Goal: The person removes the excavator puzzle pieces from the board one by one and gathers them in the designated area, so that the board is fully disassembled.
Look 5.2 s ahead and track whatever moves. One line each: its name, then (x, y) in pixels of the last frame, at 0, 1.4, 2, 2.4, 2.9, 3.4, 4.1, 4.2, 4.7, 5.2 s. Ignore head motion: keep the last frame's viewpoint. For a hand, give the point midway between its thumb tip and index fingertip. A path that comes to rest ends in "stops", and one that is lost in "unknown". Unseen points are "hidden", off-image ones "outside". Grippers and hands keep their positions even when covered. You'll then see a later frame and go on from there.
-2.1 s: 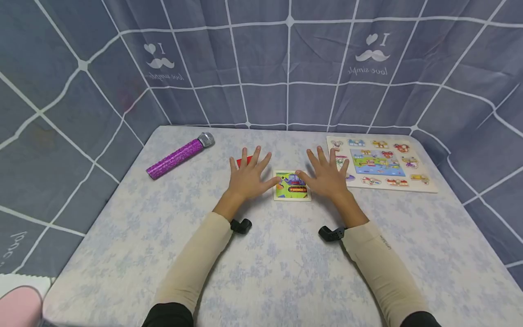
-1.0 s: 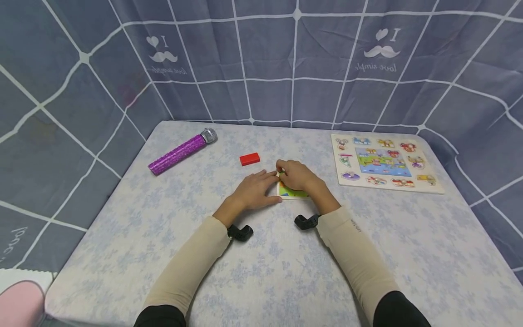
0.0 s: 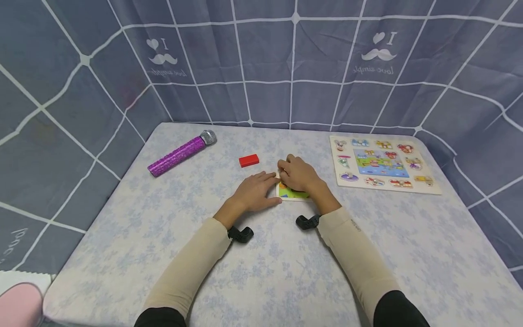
green corner puzzle piece: hidden (281, 176) (281, 176) (282, 176) (280, 175) (282, 174) (304, 170) (311, 175) (338, 196) (341, 198)
right hand: (279, 172) (276, 175) (277, 172) (278, 173) (277, 172) (276, 175) (294, 172) (305, 178) (332, 199) (337, 201)

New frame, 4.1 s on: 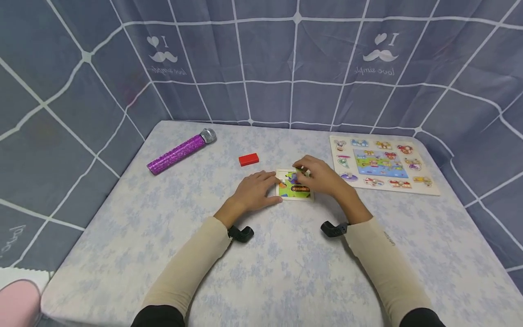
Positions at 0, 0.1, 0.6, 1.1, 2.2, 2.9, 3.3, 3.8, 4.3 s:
green corner puzzle piece: (304, 170) (311, 175) (338, 196) stops
right hand: (294, 171) (305, 177) (332, 199) (336, 201) (306, 181) (284, 177) (286, 175) (291, 172) (297, 164)

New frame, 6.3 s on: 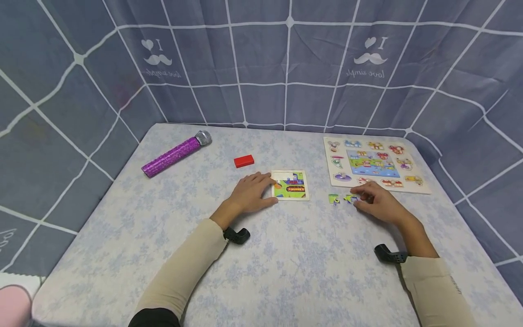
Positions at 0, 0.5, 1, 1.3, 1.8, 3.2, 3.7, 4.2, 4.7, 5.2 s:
green and blue corner puzzle piece: (299, 176) (299, 176) (300, 176) (298, 175) (299, 175) (299, 173) (300, 170) (358, 186) (371, 200) (371, 200)
right hand: (352, 198) (318, 189) (292, 182) (292, 183) (292, 183) (292, 177) (297, 170) (355, 186) (369, 201) (368, 200)

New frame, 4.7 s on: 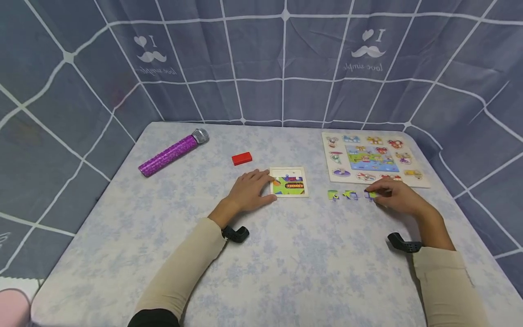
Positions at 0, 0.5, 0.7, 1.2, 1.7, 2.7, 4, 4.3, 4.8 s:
green and orange puzzle piece: (277, 183) (277, 183) (277, 183) (277, 183) (279, 182) (279, 181) (338, 212) stops
right hand: (369, 195) (368, 195) (362, 185) (278, 181) (278, 182) (280, 180) (339, 210) stops

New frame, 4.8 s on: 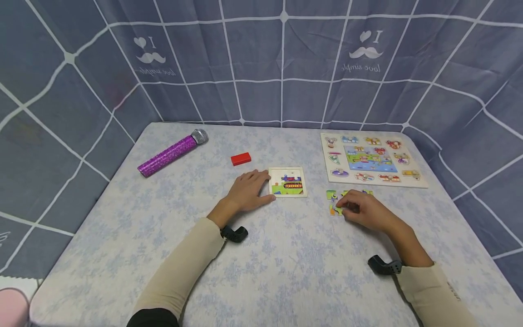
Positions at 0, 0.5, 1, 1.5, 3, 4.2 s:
purple and red center puzzle piece: (288, 182) (288, 182) (288, 182) (287, 181) (290, 176) (355, 211)
right hand: (338, 211) (339, 207) (292, 185) (282, 181) (288, 172) (354, 210)

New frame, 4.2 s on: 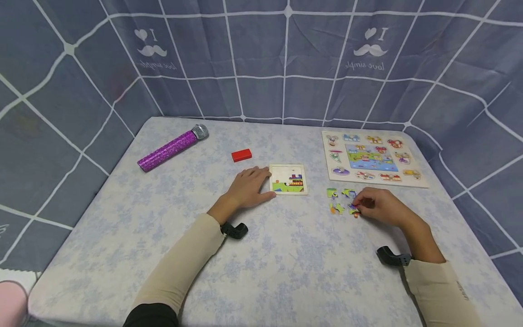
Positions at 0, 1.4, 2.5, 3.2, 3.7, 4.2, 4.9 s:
right hand: (354, 209) (296, 176) (294, 179) (293, 181) (296, 177) stops

